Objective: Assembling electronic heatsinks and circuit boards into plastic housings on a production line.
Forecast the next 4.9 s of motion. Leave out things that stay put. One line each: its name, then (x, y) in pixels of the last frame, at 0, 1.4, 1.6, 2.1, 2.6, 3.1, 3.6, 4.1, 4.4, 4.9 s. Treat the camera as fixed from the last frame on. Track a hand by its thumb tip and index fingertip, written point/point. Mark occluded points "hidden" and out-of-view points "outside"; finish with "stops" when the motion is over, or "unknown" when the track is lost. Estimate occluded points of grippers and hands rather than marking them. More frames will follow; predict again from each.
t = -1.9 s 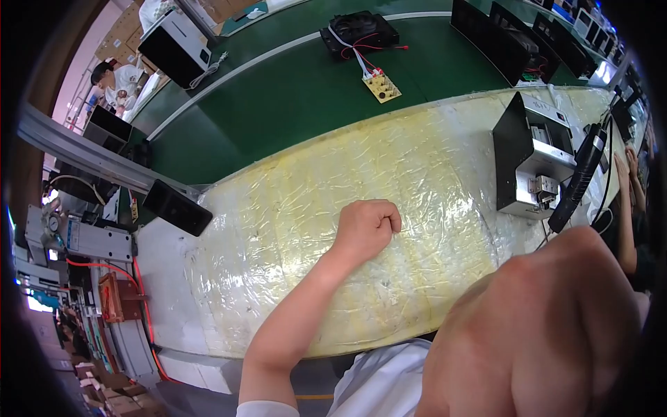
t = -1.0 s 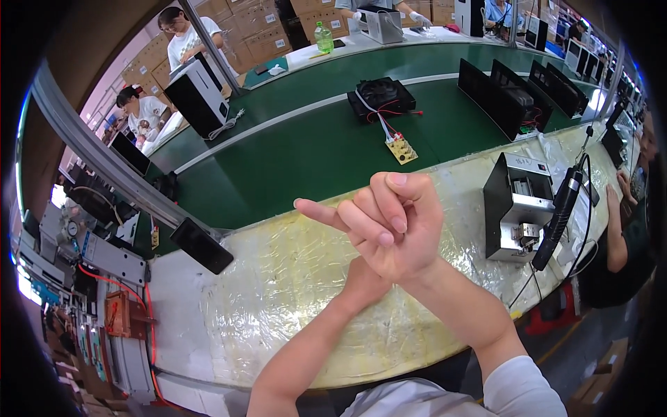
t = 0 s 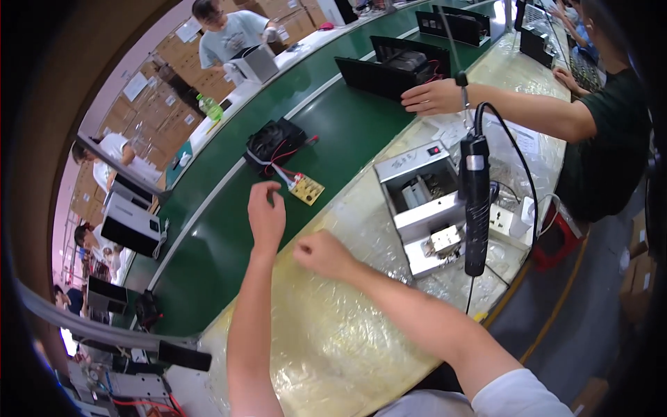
black fan and heatsink assembly with wired circuit board: (274, 145) (195, 242) (204, 326) (215, 358) (220, 367) stops
left hand: (275, 195)/(276, 189) (192, 260)/(162, 246) (203, 349)/(170, 338) (225, 377)/(198, 379) outside/(184, 395) outside/(197, 377) outside/(214, 387) (224, 410)/(213, 388) stops
right hand: (298, 246)/(308, 251) (328, 191)/(308, 190) (329, 182)/(312, 180) (347, 167)/(334, 164) (376, 144)/(362, 140) (382, 143)/(369, 139) (370, 156)/(366, 159) (357, 165)/(356, 170) (354, 168)/(344, 169) (352, 167)/(327, 165)

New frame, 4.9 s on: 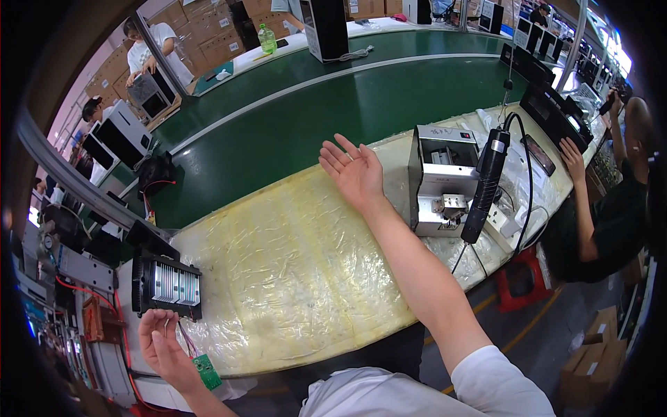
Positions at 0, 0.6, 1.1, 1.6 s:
black fan and heatsink assembly with wired circuit board: (168, 287) (168, 287) (163, 289) (170, 272)
left hand: (153, 333)/(150, 310) (132, 298)/(117, 277) (140, 291)/(126, 267) (146, 254)/(137, 261)
right hand: (360, 145)/(337, 135) (362, 144)/(339, 135) (354, 147)/(334, 137) (381, 135)/(365, 127)

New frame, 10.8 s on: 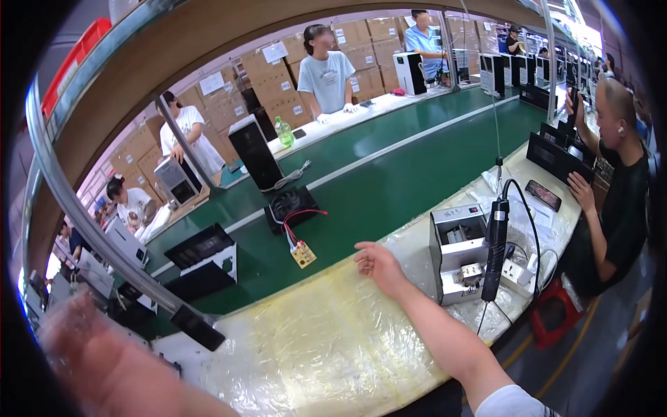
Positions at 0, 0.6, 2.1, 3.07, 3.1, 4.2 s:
black fan and heatsink assembly with wired circuit board: (291, 208) (288, 214) (372, 190) (324, 215) (325, 218) (317, 302)
left hand: (103, 356)/(85, 301) (296, 211)/(263, 212) (278, 228)/(263, 215) (359, 377)/(337, 386) (363, 367)/(341, 377) (347, 372)/(350, 352)
right hand: (369, 249)/(358, 245) (331, 294)/(324, 291) (355, 243)/(395, 166) (332, 281)/(384, 193) (333, 281)/(389, 194) (327, 316)/(303, 300)

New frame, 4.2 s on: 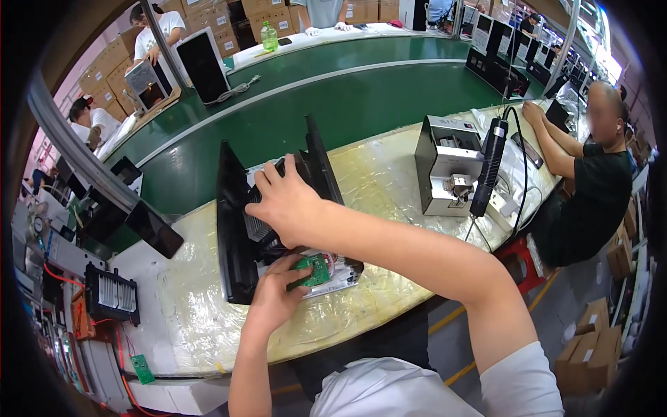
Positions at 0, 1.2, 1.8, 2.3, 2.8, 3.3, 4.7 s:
black fan and heatsink assembly with wired circuit board: (276, 208) (297, 202) stops
black electric screwdriver: (489, 167) (591, 191) (529, 121) (614, 183) (374, 203) (340, 178) hidden
left hand: (305, 292)/(308, 269) (324, 301)/(324, 279) (319, 301)/(319, 278) (358, 293)/(357, 273) (356, 289)/(360, 269) (349, 291)/(353, 270) (328, 303)/(330, 290)
right hand: (286, 226)/(262, 206) (596, 183)/(584, 185) (490, 128)/(508, 89) (614, 172)/(585, 201) (341, 217)/(385, 142) (319, 210)/(339, 159) (633, 299)/(594, 313)

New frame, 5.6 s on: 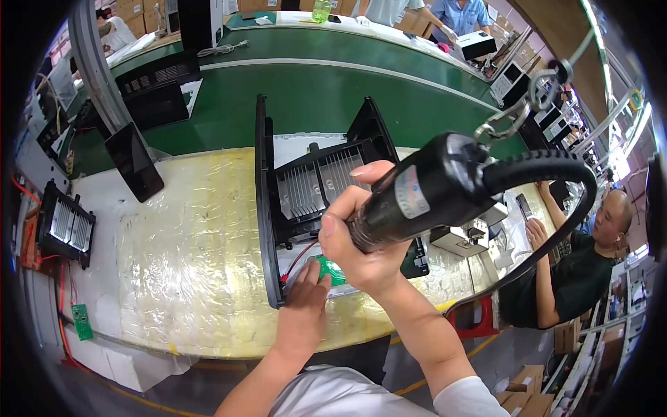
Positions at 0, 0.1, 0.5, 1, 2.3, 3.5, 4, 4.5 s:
black fan and heatsink assembly with wired circuit board: (321, 185) (321, 185) (321, 185) (321, 185) (321, 185) (321, 185) (310, 174) (311, 205)
black and white plastic housing: (331, 208) (331, 208) (331, 208) (331, 208) (331, 208) (331, 208) (331, 208) (302, 210)
black electric screwdriver: (419, 194) (401, 190) (378, 176) (575, 220) (471, 258) (507, 228) (486, 230) (486, 230)
left hand: (320, 297)/(327, 280) (318, 298)/(325, 281) (313, 291)/(317, 282) (296, 284)/(299, 273) (332, 296)/(334, 285) (291, 225)/(300, 153) (302, 220)/(311, 131) (301, 252)/(327, 167)
right hand: (320, 220)/(359, 167) (312, 221)/(346, 170) (305, 217)/(328, 174) (550, 198)/(580, 183) (362, 261)/(408, 212) (500, 214)/(512, 205) (378, 244)/(404, 199) (380, 241)/(393, 202)

